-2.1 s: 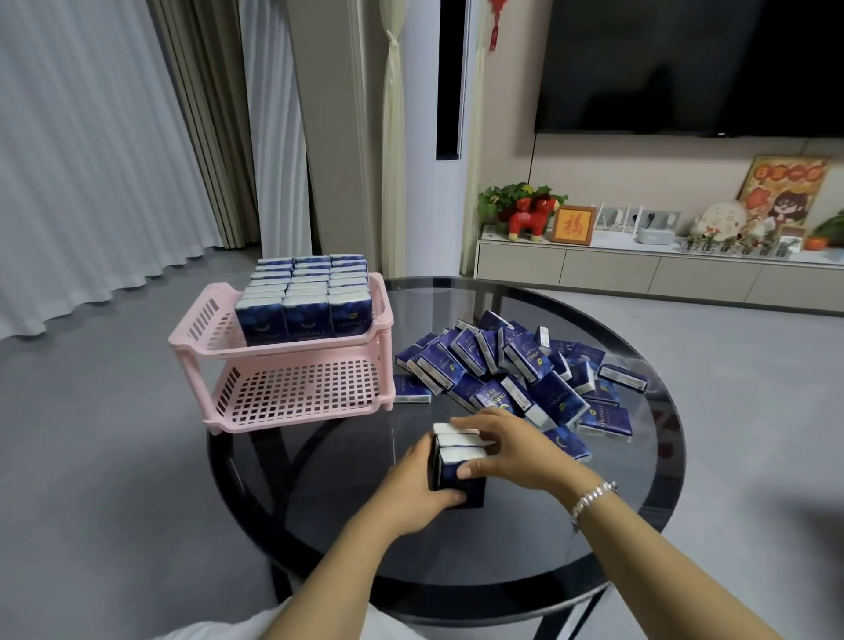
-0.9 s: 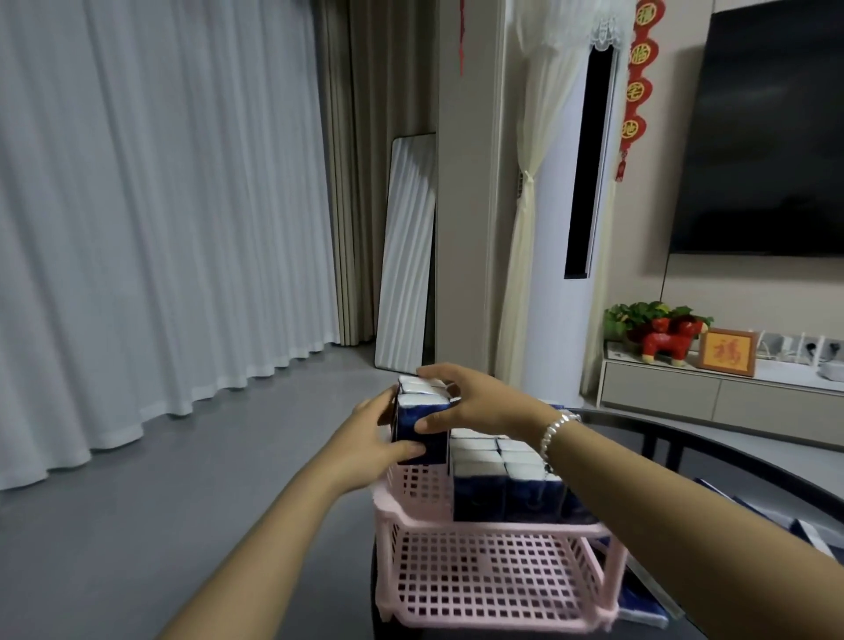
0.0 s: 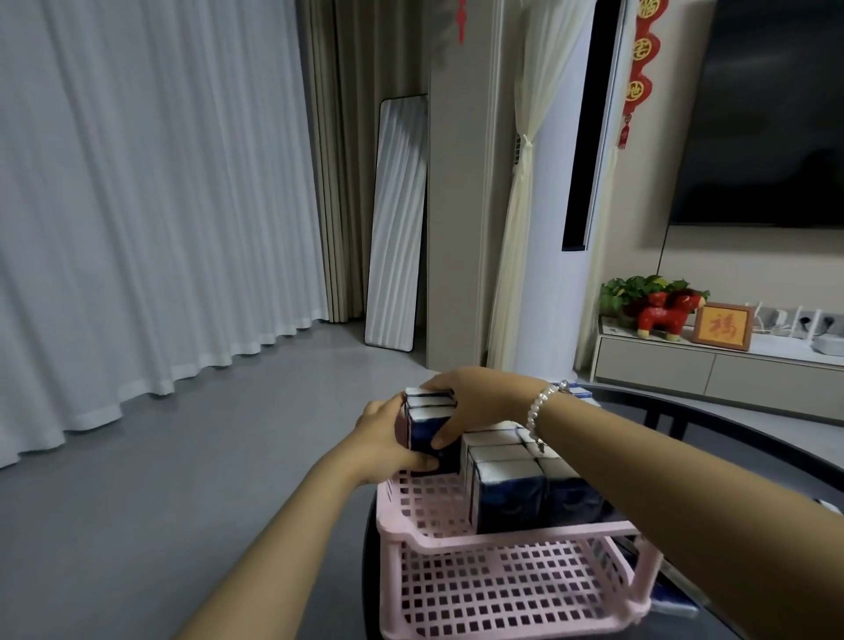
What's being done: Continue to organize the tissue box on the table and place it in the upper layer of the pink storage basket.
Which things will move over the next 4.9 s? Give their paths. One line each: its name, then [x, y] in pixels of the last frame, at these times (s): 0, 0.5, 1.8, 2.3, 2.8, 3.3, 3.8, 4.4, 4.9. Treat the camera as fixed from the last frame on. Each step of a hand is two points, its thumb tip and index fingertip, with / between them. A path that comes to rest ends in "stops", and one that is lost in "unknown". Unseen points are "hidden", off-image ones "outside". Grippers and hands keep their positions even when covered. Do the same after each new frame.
left hand: [436, 462]/[429, 398] [438, 457]/[429, 397] outside outside outside outside outside outside outside
right hand: [431, 442]/[421, 393] [427, 427]/[416, 381] outside outside outside outside outside outside outside

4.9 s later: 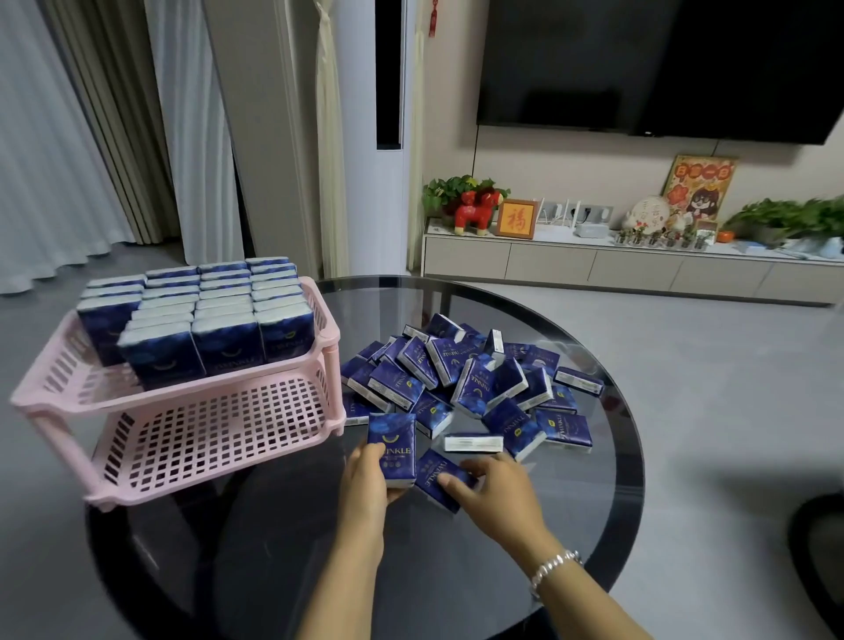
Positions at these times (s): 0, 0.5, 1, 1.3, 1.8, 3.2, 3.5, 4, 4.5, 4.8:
stack of blue tissue packs: [392, 449] [396, 457] [427, 473] [435, 472] [413, 453] [438, 490] [416, 473] [389, 534] [391, 532] [372, 518]
blue tissue pack: [443, 479] [457, 481] [467, 447] [444, 453] hidden hidden hidden hidden hidden hidden
blue tissue pack: [472, 442] [472, 442] [469, 445] [468, 447] [465, 450] [453, 453] [417, 461] hidden hidden hidden
left hand: [382, 447]/[399, 436] [385, 450]/[395, 430] [416, 453]/[433, 430] [420, 431]/[449, 440] [406, 438]/[415, 428] [428, 444]/[438, 432] [414, 462]/[417, 442] [399, 573]/[383, 486] [394, 566]/[364, 467] [377, 547]/[353, 452]
right hand: [441, 469]/[458, 466] [458, 477]/[467, 455] [471, 415]/[462, 393] [440, 421]/[432, 412] [468, 448]/[479, 434] [449, 420]/[447, 421] [428, 443]/[419, 426] [416, 575]/[394, 473] [409, 569]/[393, 464] [388, 536]/[359, 458]

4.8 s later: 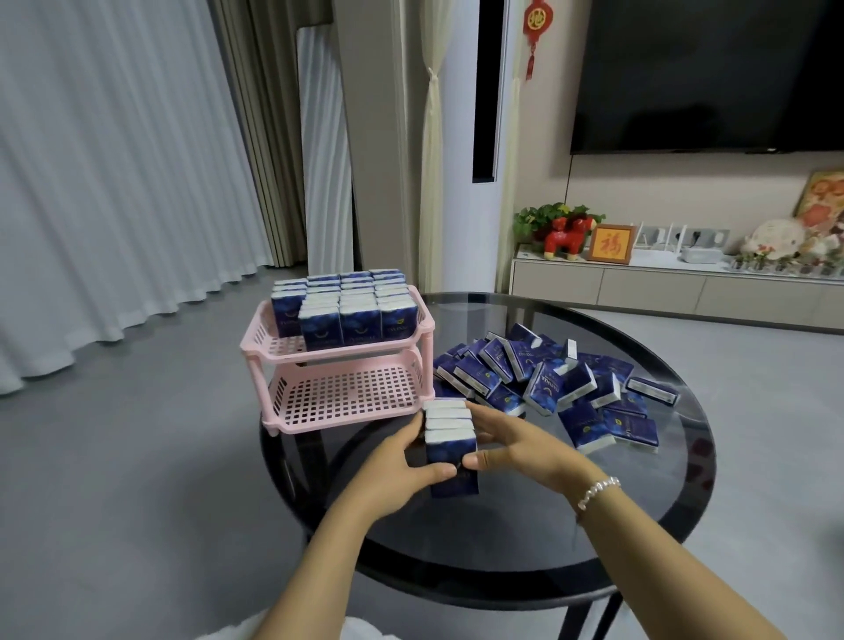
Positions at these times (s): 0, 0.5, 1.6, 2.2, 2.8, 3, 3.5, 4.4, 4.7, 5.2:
stack of blue tissue packs: [451, 446] [346, 347] [282, 312] [282, 316] stops
stack of blue tissue packs: hidden hidden hidden hidden hidden hidden [543, 379] [509, 366] [500, 393] [487, 418]
blue tissue pack: hidden hidden hidden hidden hidden hidden [483, 368] [485, 391] [479, 423] [447, 437]
left hand: [453, 469]/[439, 405] [350, 362]/[322, 301] [284, 327]/[271, 271] [292, 330]/[278, 286] [327, 307]/[326, 276] [395, 326]/[399, 301] [501, 374]/[492, 356] [497, 381]/[465, 351] [489, 411]/[459, 389] [440, 424]/[434, 414]
right hand: [462, 460]/[444, 404] [360, 356]/[341, 306] [282, 312]/[282, 281] [285, 310]/[275, 297] [346, 296]/[340, 283] [416, 317]/[409, 308] [534, 373]/[533, 362] [507, 369]/[513, 351] [498, 398]/[500, 374] [490, 428]/[502, 401]

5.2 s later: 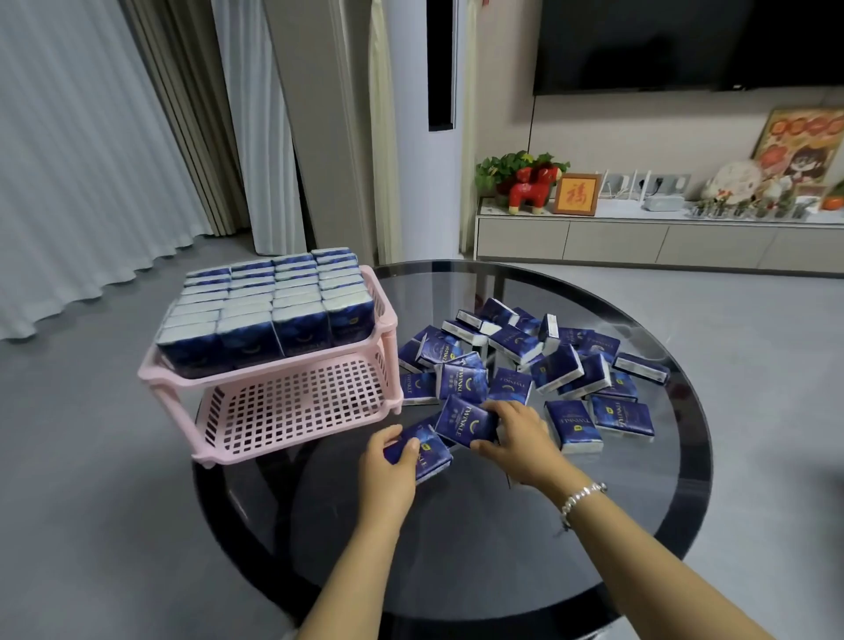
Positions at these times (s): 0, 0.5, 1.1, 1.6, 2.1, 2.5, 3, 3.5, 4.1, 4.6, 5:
stack of blue tissue packs: [466, 422] [479, 413] [459, 441] [459, 438] [459, 440] [456, 438] [454, 437] [478, 451] [483, 465] [457, 447] [447, 438]
blue tissue pack: [421, 451] [422, 443] [441, 457] hidden hidden hidden hidden hidden hidden hidden hidden
blue tissue pack: hidden [517, 482] [517, 482] [517, 482] [526, 487] [527, 460] [492, 432] [485, 457] hidden hidden hidden
left hand: [412, 438]/[404, 424] [410, 423]/[407, 411] [452, 435]/[448, 420] [449, 439]/[456, 430] [450, 441]/[454, 430] [449, 441]/[445, 420] [464, 434]/[450, 416] [489, 462]/[456, 421] [488, 493]/[445, 420] [458, 446]/[446, 431] [450, 436]/[439, 427]
right hand: [470, 436]/[481, 399] [496, 391]/[503, 376] [470, 414]/[467, 408] [499, 402]/[488, 395] [509, 490]/[506, 435] [528, 442]/[522, 421] [499, 425]/[510, 435] [489, 453]/[481, 413] [495, 485]/[491, 418] [505, 418]/[498, 405] [488, 431]/[502, 410]

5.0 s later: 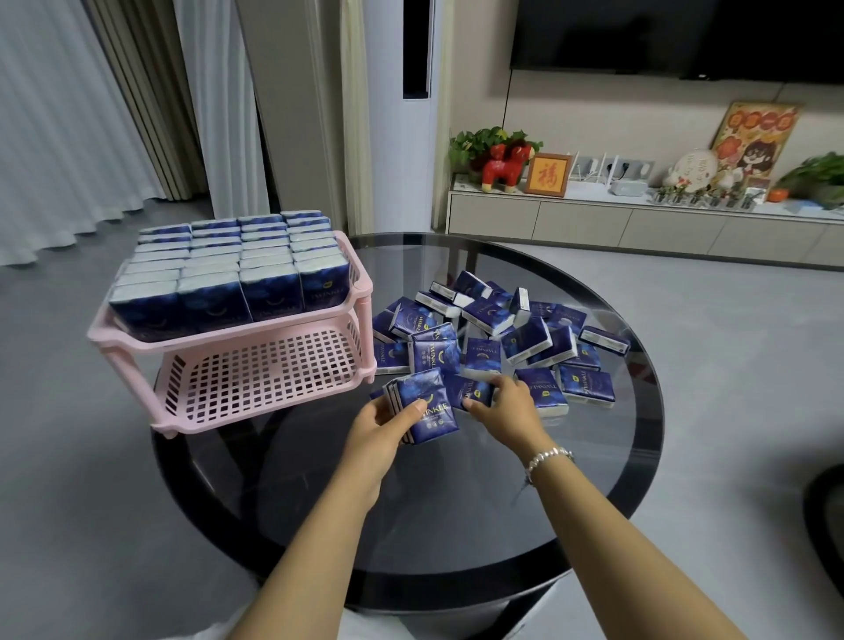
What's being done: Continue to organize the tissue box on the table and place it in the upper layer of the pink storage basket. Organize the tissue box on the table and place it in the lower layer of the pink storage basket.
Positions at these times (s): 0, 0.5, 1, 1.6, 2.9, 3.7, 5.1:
stack of blue tissue packs: [422, 405] [426, 410] [431, 420] [437, 432] [324, 414] [330, 343] [333, 342]
blue tissue pack: [468, 388] [507, 400] [469, 419] hidden hidden hidden hidden
left hand: [425, 402]/[413, 394] [430, 404]/[419, 394] [451, 415]/[434, 404] [443, 458]/[418, 399] [350, 448]/[298, 371] [349, 359]/[319, 327] [364, 391]/[352, 376]
right hand: [462, 399]/[475, 379] [522, 382]/[522, 371] [470, 388]/[458, 377] [457, 448]/[445, 384] [345, 422]/[337, 385] [366, 361]/[368, 355] [417, 403]/[429, 383]

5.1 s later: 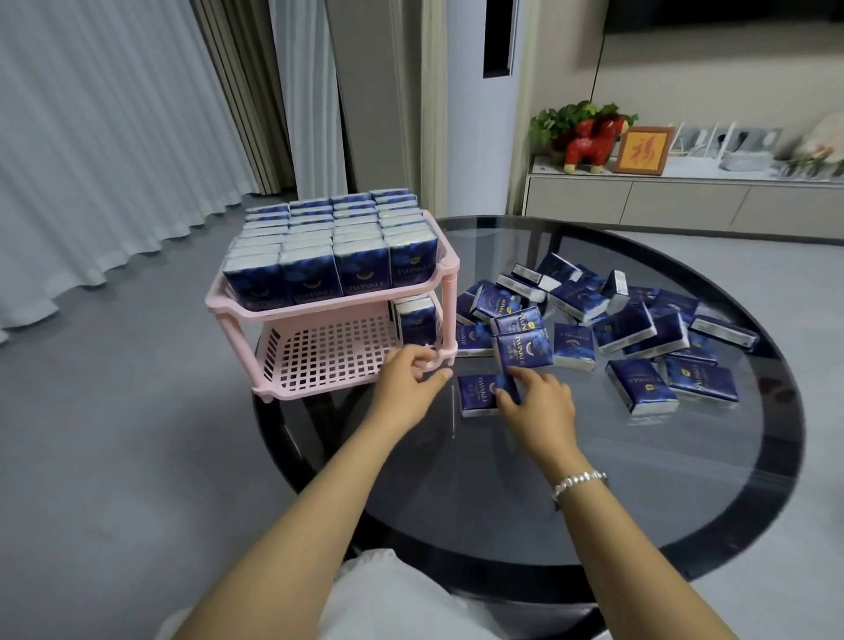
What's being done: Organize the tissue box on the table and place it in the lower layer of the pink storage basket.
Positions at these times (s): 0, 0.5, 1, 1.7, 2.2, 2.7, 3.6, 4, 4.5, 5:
stack of blue tissue packs: [485, 393] [502, 382] [476, 364] [497, 378] [491, 365] [483, 362] [503, 387] [467, 400] [457, 416] [411, 363]
blue tissue pack: [517, 323] [517, 323] [517, 323] [517, 323] [518, 327] [520, 327] [508, 378] hidden hidden hidden
left hand: [447, 370]/[435, 355] [504, 371]/[495, 370] [473, 356]/[470, 344] [485, 360]/[493, 357] [485, 355]/[484, 344] [477, 352]/[479, 343] [500, 371]/[503, 353] [473, 417]/[448, 357] [465, 435]/[434, 364] [415, 383]/[390, 339]
right hand: [501, 386]/[514, 366] [526, 374]/[517, 346] [512, 341]/[543, 339] [529, 336]/[523, 328] [533, 314]/[542, 309] [511, 319]/[529, 306] [495, 348]/[490, 334] [482, 399]/[472, 347] [474, 434]/[457, 363] [456, 340]/[454, 314]

